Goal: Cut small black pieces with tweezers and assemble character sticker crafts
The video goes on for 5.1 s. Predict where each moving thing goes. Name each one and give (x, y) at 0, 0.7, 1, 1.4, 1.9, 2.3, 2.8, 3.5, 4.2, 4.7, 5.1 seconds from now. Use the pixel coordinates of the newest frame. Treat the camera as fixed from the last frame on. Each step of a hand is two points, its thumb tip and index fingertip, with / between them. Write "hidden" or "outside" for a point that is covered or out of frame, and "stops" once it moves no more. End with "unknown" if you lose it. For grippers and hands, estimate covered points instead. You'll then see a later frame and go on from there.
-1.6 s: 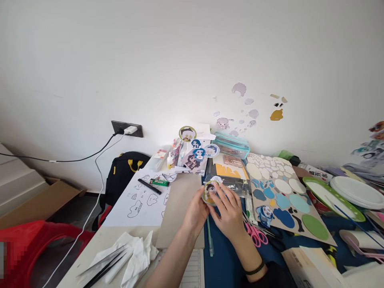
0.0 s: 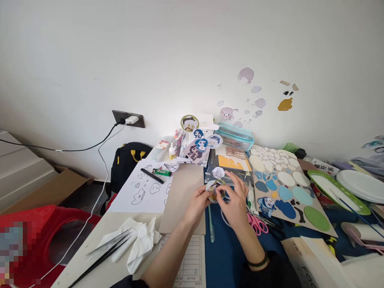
round character picture cutout: (214, 190) (213, 192) (213, 189) (212, 188) (212, 191) (215, 195) (214, 197) (215, 199) (216, 201) stops
gold paper ring frame with white back: (213, 190) (213, 191) (212, 190) (212, 188) (212, 190) (214, 195) (213, 197) (214, 195) (215, 198) stops
left hand: (216, 191)/(218, 186) (212, 191)/(214, 188) (212, 193)/(215, 189) (211, 193)/(213, 190) (215, 188)/(216, 187) (217, 190)/(218, 188) (215, 188)/(216, 193) (218, 192)/(220, 197) (216, 190)/(217, 200) (211, 190)/(218, 197) (213, 192)/(222, 196)
right hand: (221, 189)/(218, 191) (220, 192)/(216, 192) (217, 193)/(213, 194) (216, 192)/(211, 191) (232, 188)/(227, 181) (225, 187)/(222, 189) (223, 190)/(221, 192) (222, 190)/(220, 189) (224, 190)/(220, 190) stops

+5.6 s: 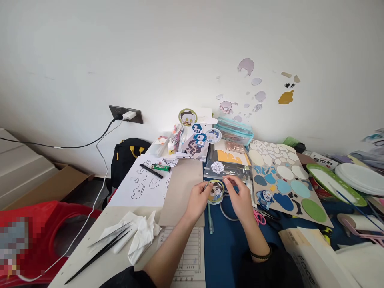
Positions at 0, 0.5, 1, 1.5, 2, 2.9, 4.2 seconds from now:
round character picture cutout: (216, 191) (212, 191) (207, 186) (207, 185) (208, 185) (211, 187) (207, 181)
gold paper ring frame with white back: (215, 192) (211, 191) (206, 187) (206, 185) (208, 186) (211, 188) (207, 181)
left hand: (214, 182)/(216, 191) (215, 183)/(214, 188) (211, 181)/(211, 184) (210, 180)/(210, 183) (215, 184)/(212, 183) (217, 188)/(216, 184) (213, 185)/(210, 177)
right hand: (227, 181)/(224, 180) (223, 184)/(220, 185) (215, 191)/(212, 190) (222, 193)/(221, 182) (221, 182)/(217, 187) (220, 187)/(219, 190) (217, 187)/(217, 190)

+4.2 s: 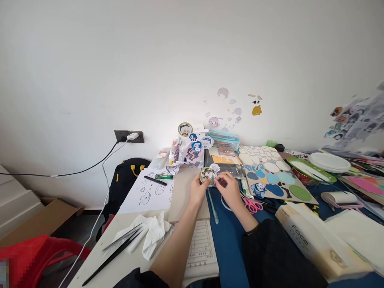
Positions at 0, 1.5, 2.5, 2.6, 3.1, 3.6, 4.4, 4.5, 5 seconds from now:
round character picture cutout: (207, 176) (210, 174) (212, 175) (212, 175) (212, 175) (211, 176) (210, 181) (209, 181) (200, 170)
gold paper ring frame with white back: (207, 177) (210, 174) (212, 175) (212, 175) (212, 175) (211, 176) (229, 168) (230, 168) (211, 178)
left hand: (212, 178)/(209, 174) (207, 177)/(208, 172) (213, 178)/(212, 172) (212, 178)/(211, 172) (210, 178)/(211, 174) (208, 176)/(210, 173) (206, 175)/(209, 178) (206, 174)/(208, 177) (199, 170)/(199, 168)
right hand: (216, 180)/(216, 182) (214, 184)/(216, 179) (214, 183)/(217, 176) (214, 182)/(218, 176) (215, 180)/(220, 175) (215, 180)/(219, 176) (232, 172)/(233, 166) (233, 172)/(235, 164) (216, 186)/(218, 168)

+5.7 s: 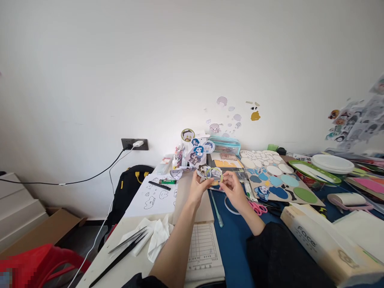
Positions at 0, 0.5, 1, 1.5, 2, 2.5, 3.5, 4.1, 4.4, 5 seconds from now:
round character picture cutout: (204, 173) (206, 173) (207, 173) (208, 173) (208, 172) (209, 173) (213, 176) (218, 174) (220, 175) (222, 177)
gold paper ring frame with white back: (215, 176) (217, 174) (219, 174) (219, 174) (218, 176) (217, 178) (214, 189) (215, 192) (217, 193) (211, 192)
left hand: (214, 178)/(206, 168) (216, 181)/(208, 169) (216, 181)/(208, 167) (217, 180)/(209, 167) (217, 180)/(208, 167) (218, 180)/(208, 169) (210, 179)/(212, 172) (212, 179)/(217, 175) (214, 181)/(219, 173) (213, 179)/(217, 178)
right hand: (220, 183)/(223, 177) (221, 181)/(222, 179) (221, 180)/(222, 183) (221, 181)/(222, 183) (220, 181)/(223, 183) (223, 179)/(224, 180) (238, 172)/(236, 174) (225, 178)/(223, 182) (224, 179)/(223, 183) (221, 180)/(227, 186)

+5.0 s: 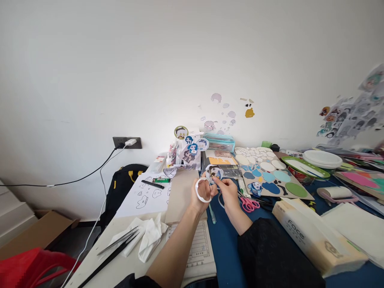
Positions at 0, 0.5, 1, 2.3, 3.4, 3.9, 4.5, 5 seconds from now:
round character picture cutout: (215, 174) (218, 176) (214, 176) (220, 182) (217, 182) (216, 182) (218, 182) (214, 181)
left hand: (206, 177)/(209, 176) (207, 177)/(211, 178) (209, 175)/(208, 177) (222, 181)/(222, 179) (218, 178)/(215, 180) (217, 177)/(214, 179) stops
right hand: (215, 177)/(220, 183) (213, 178)/(214, 180) (215, 177)/(213, 181) (217, 176)/(219, 172) (221, 175)/(221, 178) (218, 177)/(221, 175) (220, 175)/(217, 179) (217, 180)/(223, 187)

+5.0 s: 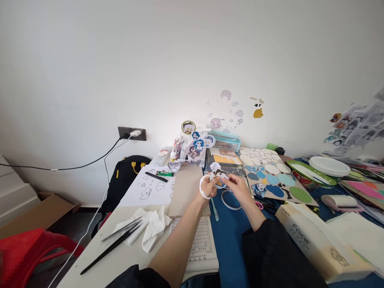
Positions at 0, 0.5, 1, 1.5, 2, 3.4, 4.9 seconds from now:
round character picture cutout: (220, 178) (219, 180) (219, 179) (220, 179) (222, 179) (213, 173) (224, 182)
gold paper ring frame with white back: (206, 187) (205, 186) (204, 185) (202, 185) (203, 186) (231, 189) (224, 182)
left hand: (223, 176)/(218, 178) (224, 176)/(217, 180) (223, 176)/(216, 180) (219, 173)/(215, 178) (217, 170)/(218, 180) (207, 166)/(216, 169) (222, 173)/(225, 177)
right hand: (222, 178)/(228, 185) (224, 176)/(226, 185) (225, 173)/(225, 186) (229, 169)/(221, 181) (221, 176)/(223, 177) (227, 179)/(227, 182) (227, 172)/(225, 173)

